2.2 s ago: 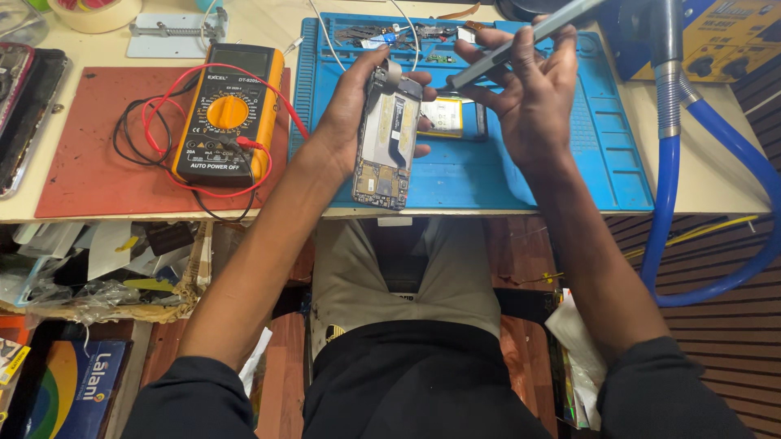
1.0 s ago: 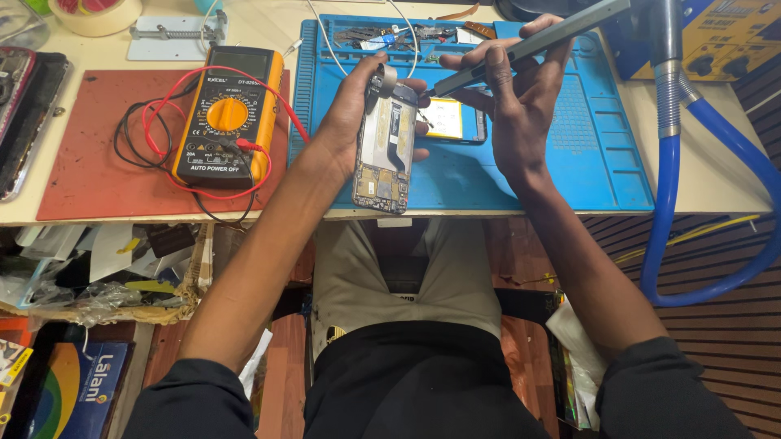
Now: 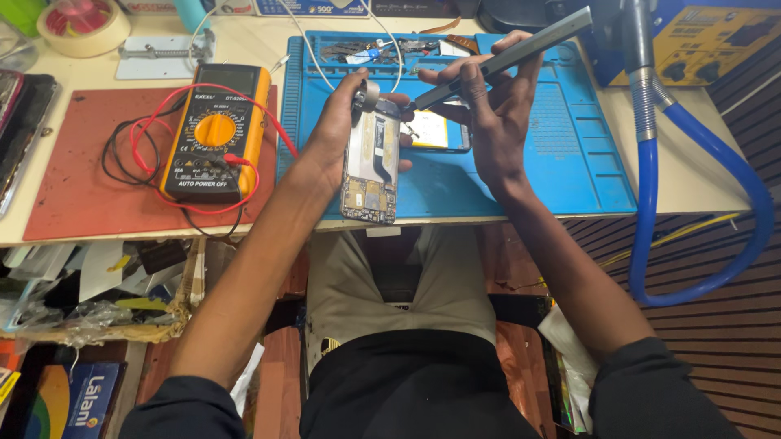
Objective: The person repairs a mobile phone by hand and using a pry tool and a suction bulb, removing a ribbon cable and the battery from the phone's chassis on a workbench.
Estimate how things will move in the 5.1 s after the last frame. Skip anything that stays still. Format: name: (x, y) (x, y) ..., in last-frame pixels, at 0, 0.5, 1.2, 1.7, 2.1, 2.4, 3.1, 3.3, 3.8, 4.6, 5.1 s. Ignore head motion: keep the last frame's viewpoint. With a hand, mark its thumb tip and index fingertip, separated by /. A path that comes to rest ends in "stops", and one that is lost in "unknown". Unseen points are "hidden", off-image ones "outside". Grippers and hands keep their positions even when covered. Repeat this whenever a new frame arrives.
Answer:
left hand: (361, 69)/(406, 101) (360, 69)/(405, 102) (363, 69)/(408, 106) (365, 69)/(409, 108) (363, 66)/(409, 108) (356, 58)/(406, 105) (349, 58)/(405, 105) (351, 58)/(405, 106) stops

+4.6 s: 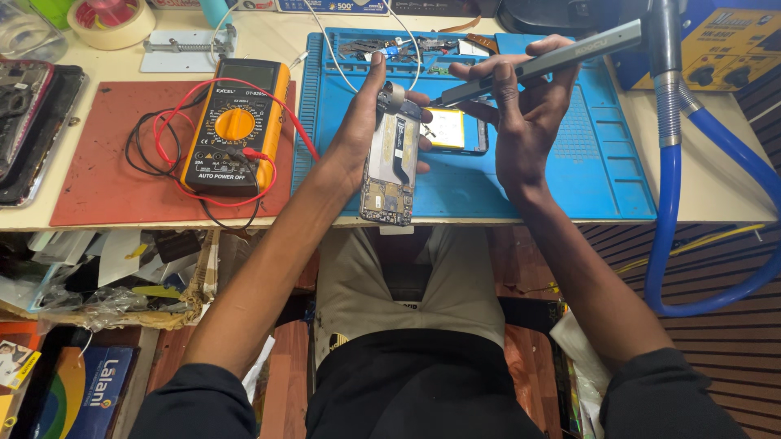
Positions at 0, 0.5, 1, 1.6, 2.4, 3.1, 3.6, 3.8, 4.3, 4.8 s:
left hand: (373, 55)/(425, 103) (379, 55)/(428, 104) (390, 55)/(439, 118) (390, 55)/(439, 121) (388, 57)/(439, 124) (419, 129)/(446, 117) (427, 141)/(438, 114) (429, 141)/(438, 113) (426, 143)/(437, 115) (422, 146)/(435, 112)
right hand: (500, 67)/(527, 45) (496, 71)/(523, 58) (496, 77)/(524, 62) (487, 74)/(524, 57) (487, 77)/(523, 60) (493, 72)/(529, 53) (494, 72)/(533, 50) (494, 74)/(533, 50) (493, 73)/(531, 49) (509, 70)/(543, 36)

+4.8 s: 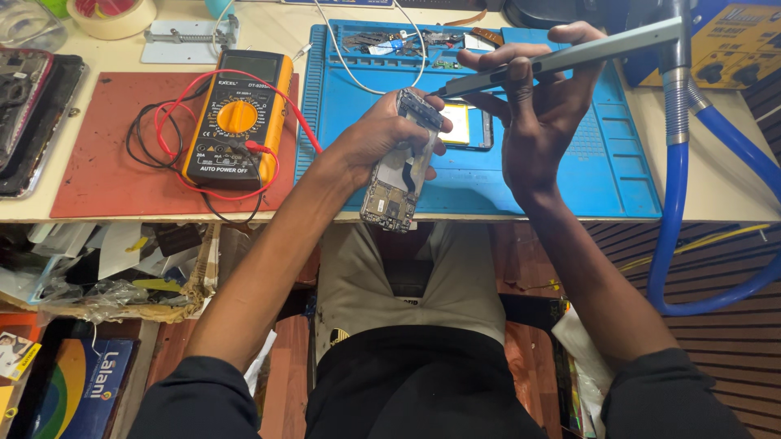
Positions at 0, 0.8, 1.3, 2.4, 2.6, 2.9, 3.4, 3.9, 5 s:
gray electric screwdriver: (560, 60) (541, 66) (540, 66) (547, 66) (548, 64) (551, 63) (550, 64) (550, 64) (559, 59)
right hand: (519, 63)/(556, 27) (501, 75)/(532, 52) (501, 72)/(533, 47) (499, 67)/(535, 46) (498, 65)/(535, 50) (498, 67)/(538, 49) (498, 65)/(539, 44) (497, 67)/(539, 43) (512, 64)/(545, 43)

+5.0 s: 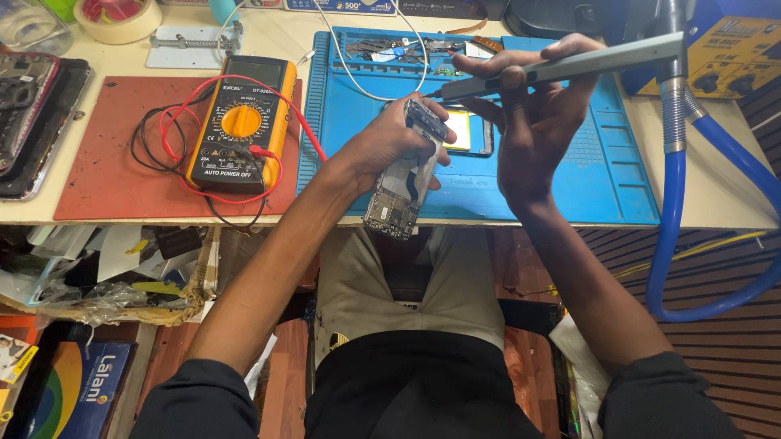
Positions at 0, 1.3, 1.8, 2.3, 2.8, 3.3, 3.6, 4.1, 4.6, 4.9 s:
opened phone chassis: (404, 171) (404, 175) (403, 176) (403, 174) (398, 163) (369, 139) (370, 140) (384, 139) (409, 146) (413, 142)
gray electric screwdriver: (559, 68) (545, 172) stops
small black plastic phone cover: (426, 119) (421, 119) (419, 119) (422, 114) (440, 87) (441, 106) (430, 127) (450, 130) (450, 130) hidden
left hand: (433, 149)/(440, 116) (435, 157)/(439, 113) (433, 158)/(437, 112) (435, 157)/(440, 110) (427, 145)/(433, 104) (391, 112)/(394, 74) (393, 114)/(398, 75) (403, 114)/(407, 71) (430, 112)/(437, 74) (427, 126)/(441, 58)
right hand: (512, 72)/(545, 52) (426, 125)/(426, 101) (433, 123)/(423, 102) (433, 117)/(427, 97) (455, 97)/(449, 86) (449, 120)/(445, 113) (447, 136)/(433, 130) (472, 106)/(460, 95) (468, 96)/(458, 75) (464, 89)/(459, 63)

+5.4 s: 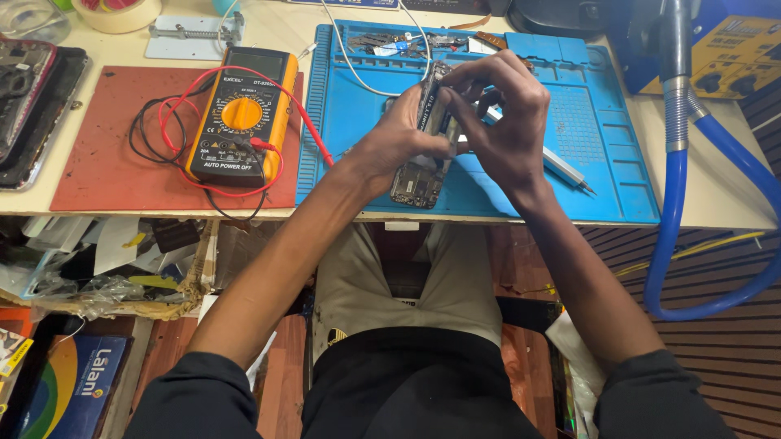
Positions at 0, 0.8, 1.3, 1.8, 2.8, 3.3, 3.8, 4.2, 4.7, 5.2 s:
opened phone chassis: (426, 138) (427, 137) (428, 137) (428, 138) (427, 137) (426, 138) (426, 135) (417, 138) (418, 134) (406, 115)
thin black ribbon cable: hidden hidden hidden (433, 110) (432, 109) (432, 110) (442, 98) (469, 91) hidden hidden
left hand: (453, 150)/(460, 89) (463, 153)/(462, 92) (466, 152)/(458, 94) (461, 155)/(457, 94) (462, 154)/(454, 87) (461, 154)/(457, 96) (472, 154)/(469, 69) (409, 54)/(458, 71) (396, 53)/(448, 66) (381, 9)/(441, 28)
right hand: (445, 93)/(450, 79) (446, 90)/(452, 79) (445, 90)/(448, 72) (443, 93)/(448, 79) (441, 95)/(451, 67) (444, 93)/(444, 82) (462, 86)/(466, 76) (491, 76)/(489, 67) (476, 108)/(464, 97) (461, 96)/(449, 85)

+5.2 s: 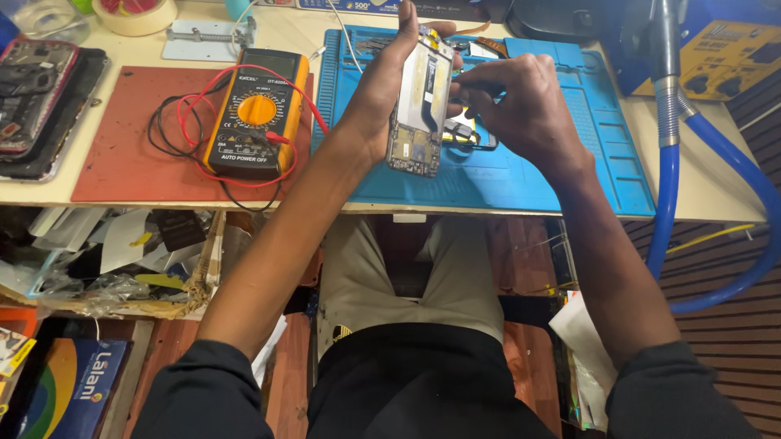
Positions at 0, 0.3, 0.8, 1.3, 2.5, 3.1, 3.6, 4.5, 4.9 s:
opened phone chassis: (421, 107) (364, 102) (124, 101) outside outside (186, 27) (335, 50) (431, 81) (442, 91)
left hand: (401, 9)/(454, 28) outside/(393, 16) (93, 20)/(122, 17) outside outside outside outside outside/(462, 18) (422, 10)/(475, 40)
right hand: (472, 89)/(461, 80) (401, 99)/(382, 69) (172, 114)/(137, 80) (56, 120)/(39, 96) outside (203, 4)/outside (382, 17)/(377, 1) (477, 32)/(461, 12) (485, 49)/(477, 27)

